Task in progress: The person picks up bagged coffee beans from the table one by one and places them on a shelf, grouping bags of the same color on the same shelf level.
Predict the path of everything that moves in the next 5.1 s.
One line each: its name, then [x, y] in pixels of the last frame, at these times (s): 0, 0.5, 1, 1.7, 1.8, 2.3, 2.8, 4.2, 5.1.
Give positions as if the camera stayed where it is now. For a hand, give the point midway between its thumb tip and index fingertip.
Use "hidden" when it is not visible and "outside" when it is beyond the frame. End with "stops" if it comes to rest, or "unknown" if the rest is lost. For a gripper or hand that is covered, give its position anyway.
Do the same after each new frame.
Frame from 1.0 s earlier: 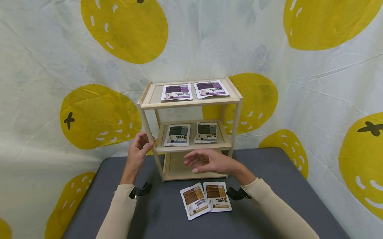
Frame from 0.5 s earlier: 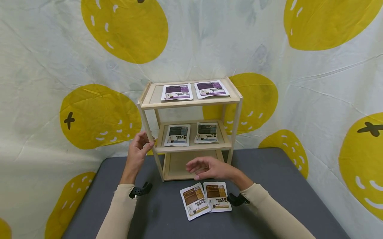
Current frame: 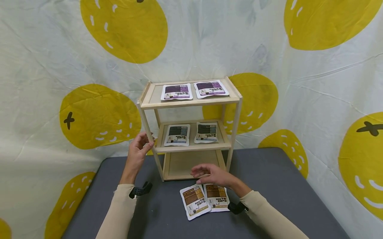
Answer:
white and brown coffee bag: [195, 201] [195, 201] [195, 201] [194, 203] [193, 203] [193, 203] [192, 204] [192, 203] [190, 190]
right hand: [198, 178] [200, 183] [200, 190] [199, 195] [198, 195] [197, 196] [197, 197] [198, 195] [198, 185]

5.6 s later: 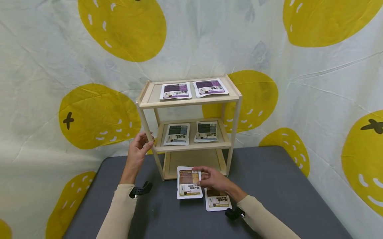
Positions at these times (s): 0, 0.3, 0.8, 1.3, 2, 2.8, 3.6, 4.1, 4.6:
white and brown coffee bag: [189, 183] [189, 177] [189, 173] [191, 169] [197, 164] [202, 160] stops
right hand: [198, 178] [198, 174] [198, 169] [199, 165] [205, 158] [212, 155] [213, 156] [209, 160] [211, 173]

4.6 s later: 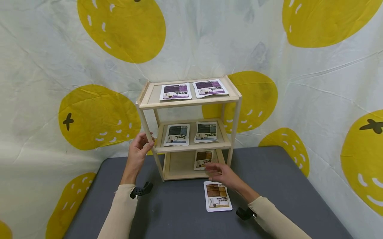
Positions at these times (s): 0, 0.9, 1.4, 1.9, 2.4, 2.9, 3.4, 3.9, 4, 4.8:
white and brown coffee bag: [217, 196] [217, 196] [217, 197] [217, 198] [215, 198] [214, 196] [214, 196] [213, 196] [212, 195] [208, 189]
right hand: [211, 173] [219, 188] [220, 190] [217, 193] [217, 193] [217, 191] [217, 190] [217, 189] [217, 188] [213, 182]

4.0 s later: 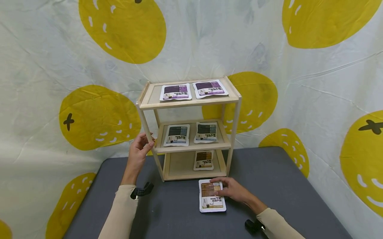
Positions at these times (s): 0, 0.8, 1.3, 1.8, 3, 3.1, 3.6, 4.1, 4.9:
white and brown coffee bag: [212, 195] [208, 189] [204, 184] [201, 180] [193, 172] [192, 171] [190, 169] [186, 166] [182, 164]
right hand: [217, 189] [213, 182] [211, 178] [208, 175] [201, 167] [200, 166] [197, 163] [194, 161] [191, 159]

